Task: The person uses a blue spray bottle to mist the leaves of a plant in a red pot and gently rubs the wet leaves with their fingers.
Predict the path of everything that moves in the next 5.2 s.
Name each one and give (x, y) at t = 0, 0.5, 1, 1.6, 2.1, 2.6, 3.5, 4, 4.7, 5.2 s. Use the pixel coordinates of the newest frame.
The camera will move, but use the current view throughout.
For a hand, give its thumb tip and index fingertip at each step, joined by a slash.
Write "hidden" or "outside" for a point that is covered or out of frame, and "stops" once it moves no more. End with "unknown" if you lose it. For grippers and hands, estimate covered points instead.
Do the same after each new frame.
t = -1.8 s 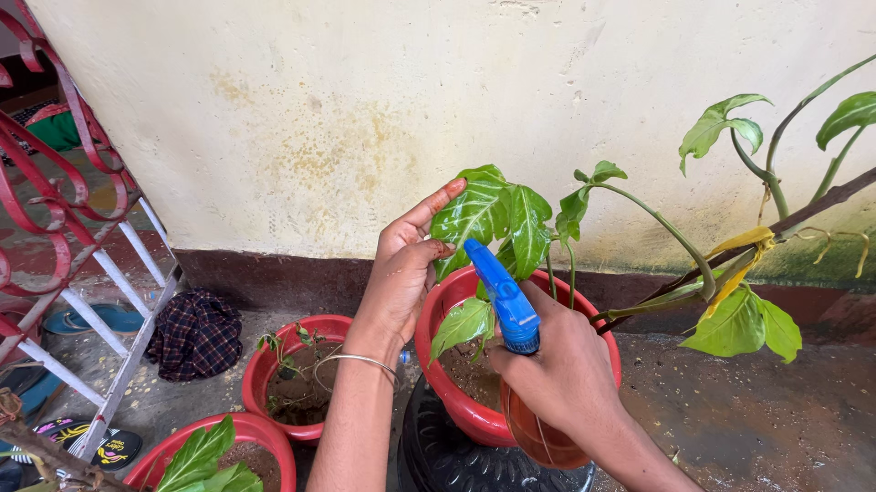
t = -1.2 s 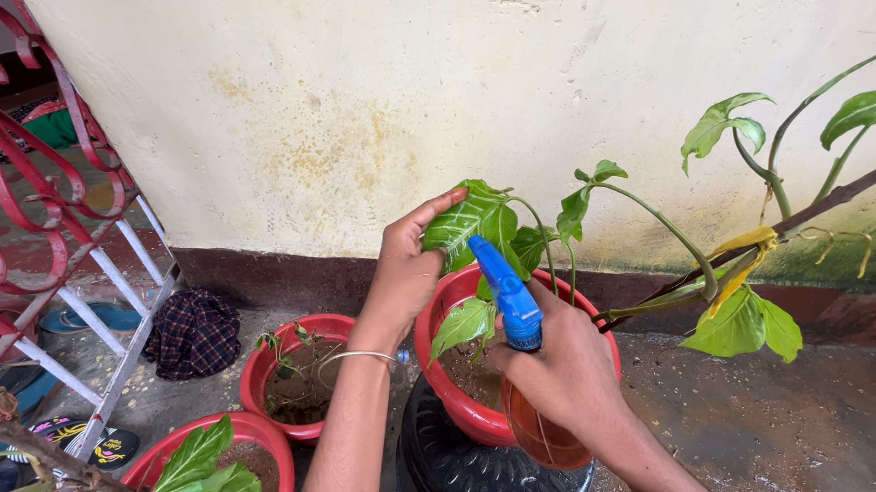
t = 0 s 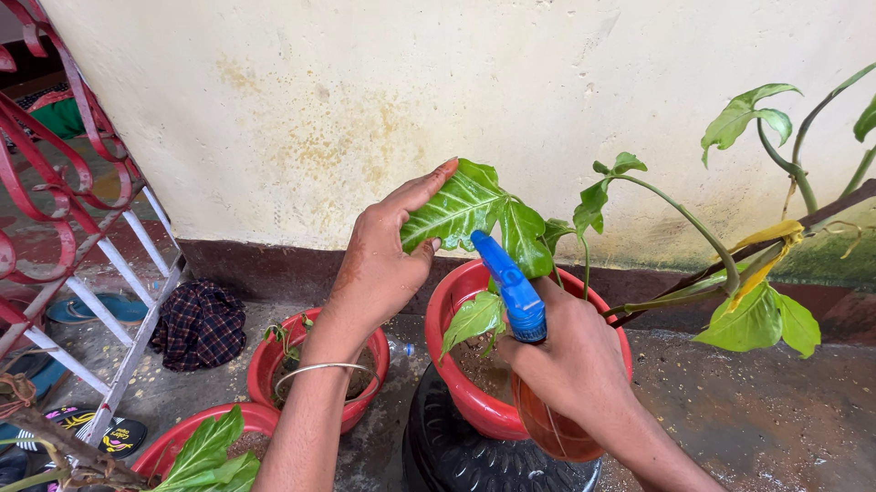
spray bottle with blue nozzle: (538, 353) (541, 362) (546, 363) (544, 363) (544, 355) (556, 334) (540, 340) stops
left hand: (432, 245)/(456, 159) (420, 244)/(453, 162) (425, 243)/(455, 162) (426, 245)/(454, 164) (439, 251)/(465, 173) (460, 268)/(492, 192) (479, 240)/(488, 187) (484, 242)/(491, 185) (464, 241)/(480, 173) (462, 239)/(477, 176)
right hand: (507, 345)/(524, 317) (504, 350)/(524, 316) (508, 355)/(535, 325) (507, 352)/(538, 325) (511, 342)/(522, 313) (525, 324)/(528, 307) (514, 330)/(516, 310) stops

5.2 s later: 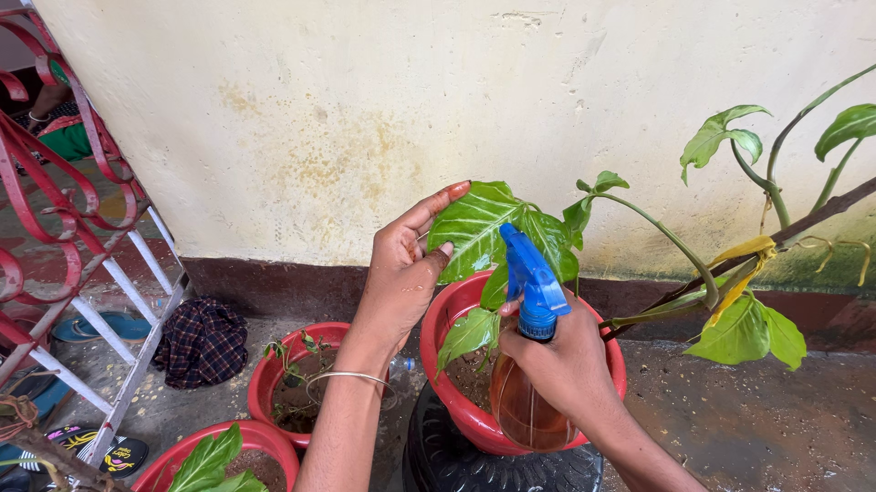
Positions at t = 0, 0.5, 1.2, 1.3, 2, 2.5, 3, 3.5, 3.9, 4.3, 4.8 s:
left hand: (456, 251)/(469, 190) (456, 253)/(474, 197) (467, 264)/(480, 220) (458, 265)/(460, 204) (453, 232)/(453, 222) (449, 233)/(460, 194) (453, 262)/(472, 194) (447, 256)/(466, 188) (446, 245)/(465, 187) (454, 247)/(454, 188) (449, 255)/(452, 201)
right hand: (507, 336)/(512, 315) (505, 340)/(508, 321) (507, 335)/(510, 315) (506, 337)/(508, 316) (502, 343)/(503, 321) (501, 342)/(500, 319) (488, 344)/(496, 319) (486, 349)/(500, 318) (498, 343)/(504, 323) (500, 344)/(503, 321) (505, 338)/(514, 321)

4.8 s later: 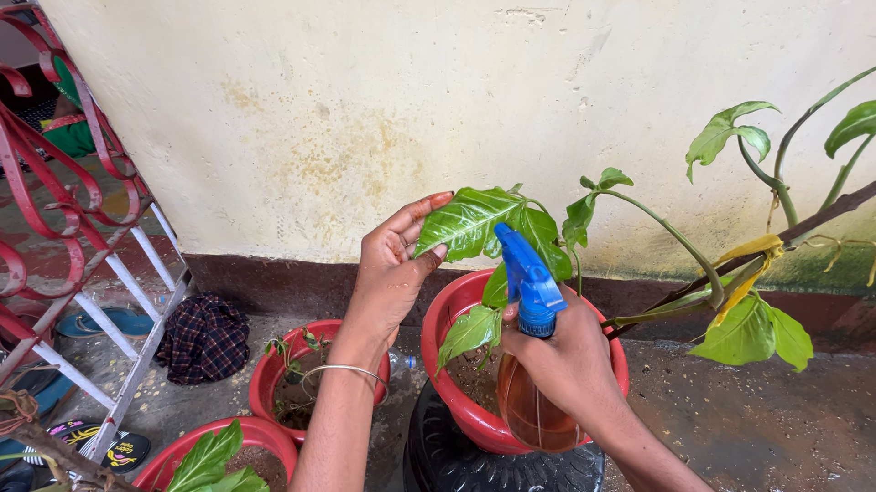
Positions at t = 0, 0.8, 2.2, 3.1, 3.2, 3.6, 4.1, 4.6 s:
left hand: (450, 252)/(452, 198) (342, 353)/(339, 354) (390, 237)/(371, 231) (510, 244)/(495, 236) (517, 249)/(502, 234) (500, 244)/(480, 227) (487, 257)/(495, 233) (502, 259)/(504, 240)

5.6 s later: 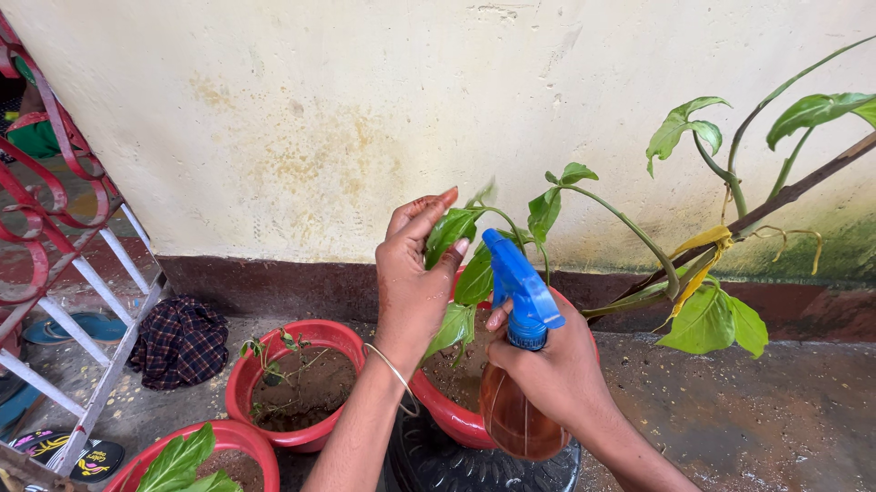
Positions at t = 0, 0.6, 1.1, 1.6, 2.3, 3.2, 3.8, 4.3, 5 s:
left hand: (468, 247)/(457, 192) (465, 252)/(473, 228) (469, 247)/(463, 205) (470, 235)/(457, 187) (449, 243)/(445, 196) (451, 265)/(433, 214) (435, 232)/(448, 199) (434, 226)/(456, 186) (419, 226)/(441, 207)

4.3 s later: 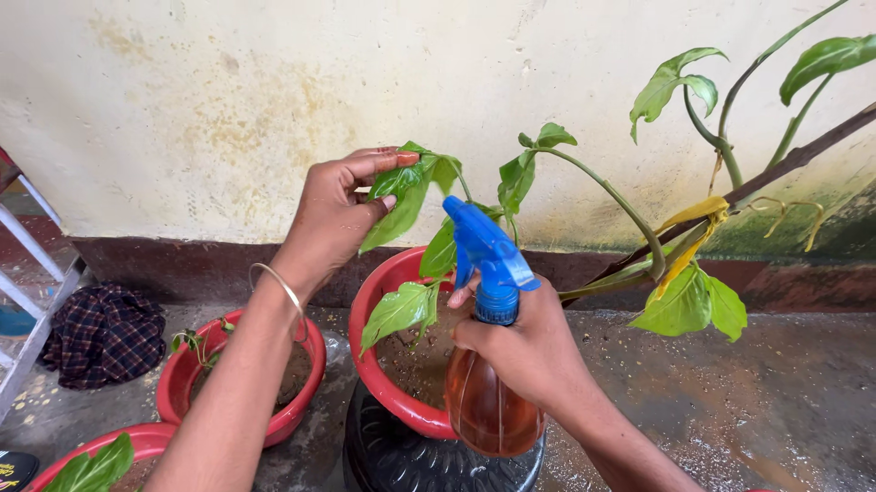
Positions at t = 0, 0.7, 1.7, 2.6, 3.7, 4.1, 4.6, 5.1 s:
spray bottle with blue nozzle: (495, 339) (498, 332) (482, 325) (489, 331) stops
left hand: (394, 204)/(417, 160) (376, 205)/(400, 183) (384, 212)/(435, 168) (411, 223)/(446, 185) (405, 219)/(434, 182) (409, 218)/(435, 178) (409, 225)/(436, 184) (427, 202)/(434, 175)

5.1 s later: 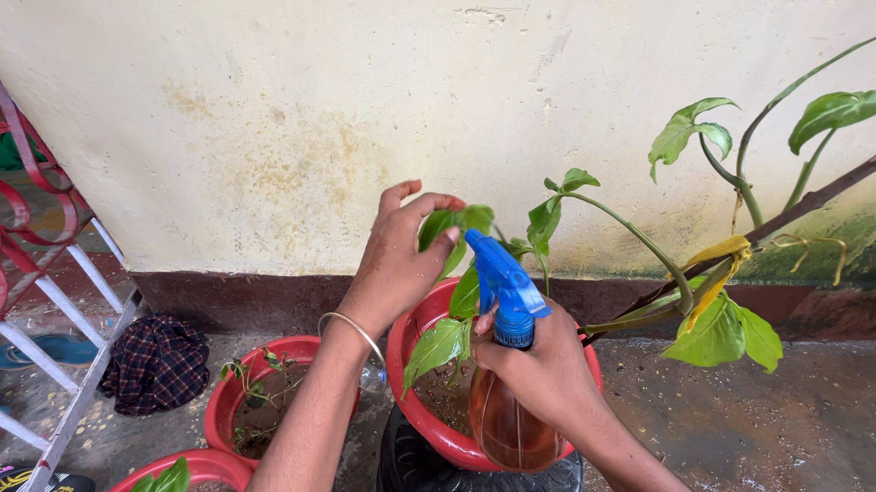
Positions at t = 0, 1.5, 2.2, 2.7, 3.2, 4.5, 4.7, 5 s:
spray bottle with blue nozzle: (515, 358) (545, 365) (534, 375) (538, 378) (524, 373) (536, 420) (551, 435) (634, 407)
red pot with staked leafy plant: (491, 373) (480, 367) (472, 367) (488, 381) stops
left hand: (453, 234)/(459, 209) (413, 327)/(412, 302) (415, 307)/(399, 284) (369, 176)/(388, 191) (524, 179)/(518, 151) (511, 218)/(513, 192) (518, 226)/(503, 167) (517, 218)/(488, 137)
right hand: (482, 349)/(487, 334) (512, 362)/(509, 329) (501, 370)/(503, 331) (502, 375)/(508, 332) (487, 368)/(499, 337) (496, 423)/(493, 364) (510, 442)/(500, 376) (583, 404)/(576, 332)

